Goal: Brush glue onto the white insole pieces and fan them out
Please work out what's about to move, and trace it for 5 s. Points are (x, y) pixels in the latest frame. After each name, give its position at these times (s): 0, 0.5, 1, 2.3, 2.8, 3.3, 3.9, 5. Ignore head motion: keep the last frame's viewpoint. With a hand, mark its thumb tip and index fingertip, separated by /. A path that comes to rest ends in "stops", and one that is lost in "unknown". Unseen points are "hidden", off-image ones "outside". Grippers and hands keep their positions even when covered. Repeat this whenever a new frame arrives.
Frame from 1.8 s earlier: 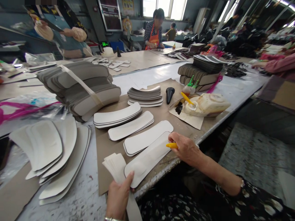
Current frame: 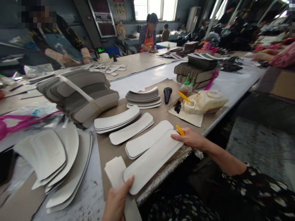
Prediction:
yellow-handled glue brush: (184, 136) (184, 142) (166, 143) (172, 119) (167, 150) (161, 153) (161, 156) (182, 136)
bundle of thin white strips: (117, 175) (115, 181) (100, 184) (117, 179) (120, 176) (122, 176) (125, 176) (122, 179)
white insole piece: (153, 161) (154, 158) (140, 159) (135, 172) (138, 166) (141, 167) (142, 171) (142, 172)
left hand: (134, 175)/(131, 171) (125, 172)/(127, 167) (112, 179)/(114, 168) (130, 178)/(132, 173) (134, 174)/(133, 167) (137, 174)/(135, 166) (138, 175)/(138, 170) (137, 178)/(135, 171)
right hand: (173, 134)/(177, 139) (169, 137)/(170, 140) (154, 136)/(156, 135) (156, 109)/(153, 118) (170, 129)/(162, 148) (157, 135)/(156, 154) (160, 137)/(157, 155) (177, 129)/(172, 138)

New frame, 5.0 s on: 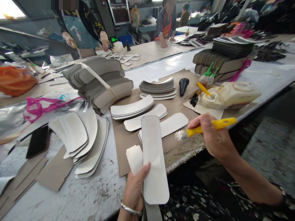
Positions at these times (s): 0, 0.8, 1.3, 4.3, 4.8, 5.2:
yellow-handled glue brush: (204, 128) (171, 147) (171, 146) (235, 89) (234, 86) (234, 104)
bundle of thin white strips: (136, 163) (138, 158) (139, 158) hidden hidden hidden
white insole piece: (154, 160) (155, 159) (155, 158) hidden hidden (76, 138)
left hand: (150, 164)/(147, 158) (160, 164)/(155, 160) (161, 165)/(157, 161) unknown
right hand: (198, 119)/(190, 130) (154, 142)/(153, 142) (154, 139)/(155, 140) (223, 90)/(224, 90) (225, 89)/(224, 89) (222, 102)/(223, 104)

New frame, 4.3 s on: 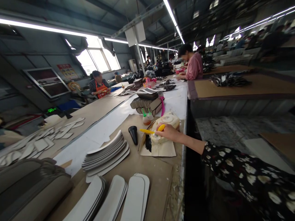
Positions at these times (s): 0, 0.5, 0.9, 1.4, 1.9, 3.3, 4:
yellow-handled glue brush: (161, 128) (159, 128) (166, 147) outside outside outside (144, 192)
white insole piece: (134, 200) (134, 200) (136, 209) (139, 219) outside outside outside
right hand: (156, 133)/(157, 132) (156, 132)/(156, 132) (158, 149)/(160, 149) outside outside outside (138, 197)/(139, 194)

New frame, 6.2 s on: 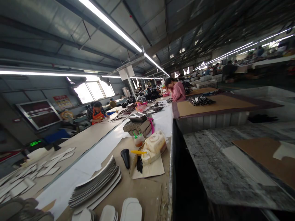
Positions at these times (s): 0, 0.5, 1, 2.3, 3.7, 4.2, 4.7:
yellow-handled glue brush: hidden hidden outside outside (141, 210) stops
white insole piece: (130, 212) (130, 212) (130, 212) (130, 212) outside outside outside

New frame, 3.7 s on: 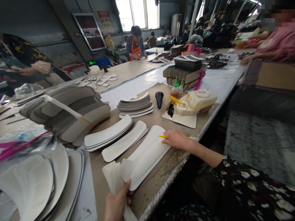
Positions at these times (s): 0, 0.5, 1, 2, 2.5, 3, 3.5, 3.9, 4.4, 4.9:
yellow-handled glue brush: (167, 137) (167, 138) (165, 138) (173, 130) (170, 136) (167, 137) (167, 136) (167, 138) (171, 129) (175, 139)
bundle of thin white strips: (115, 180) (116, 179) (116, 178) (118, 178) (117, 177) (117, 178) (118, 177) (119, 176) (119, 177) (109, 189)
left hand: (130, 178)/(129, 188) (131, 177)/(129, 187) (131, 176)/(130, 190) (131, 177)/(132, 190) (130, 177)/(130, 189) (129, 178)/(129, 189) (131, 178)/(130, 190) (132, 177)/(132, 191) (131, 177)/(132, 191) (123, 183)/(121, 189)
right hand: (163, 141)/(166, 139) (162, 140)/(165, 139) (162, 140)/(164, 138) (168, 131)/(172, 133) (167, 136)/(165, 135) (166, 139)/(165, 136) (165, 134)/(163, 135) (164, 135)/(163, 137) (166, 129)/(168, 131) (162, 138)/(171, 139)

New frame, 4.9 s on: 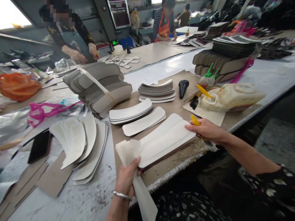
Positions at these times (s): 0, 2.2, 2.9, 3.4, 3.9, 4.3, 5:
yellow-handled glue brush: (201, 130) (171, 130) (168, 130) (170, 131) (171, 130) (178, 124) (174, 134)
bundle of thin white strips: (129, 157) hidden (112, 162) (112, 160) (113, 160) (109, 162) (112, 165)
white insole piece: (166, 144) (142, 150) (143, 149) (144, 148) (146, 148) (144, 149) (148, 155)
single thin white strip: (162, 141) (141, 148) (142, 147) (142, 147) (144, 146) (142, 147) (145, 153)
right hand: (185, 127)/(194, 129) (165, 129)/(163, 128) (165, 131)/(164, 130) (167, 129)/(165, 130) (170, 129)/(168, 129) (168, 123)/(172, 128) (169, 134)/(169, 134)

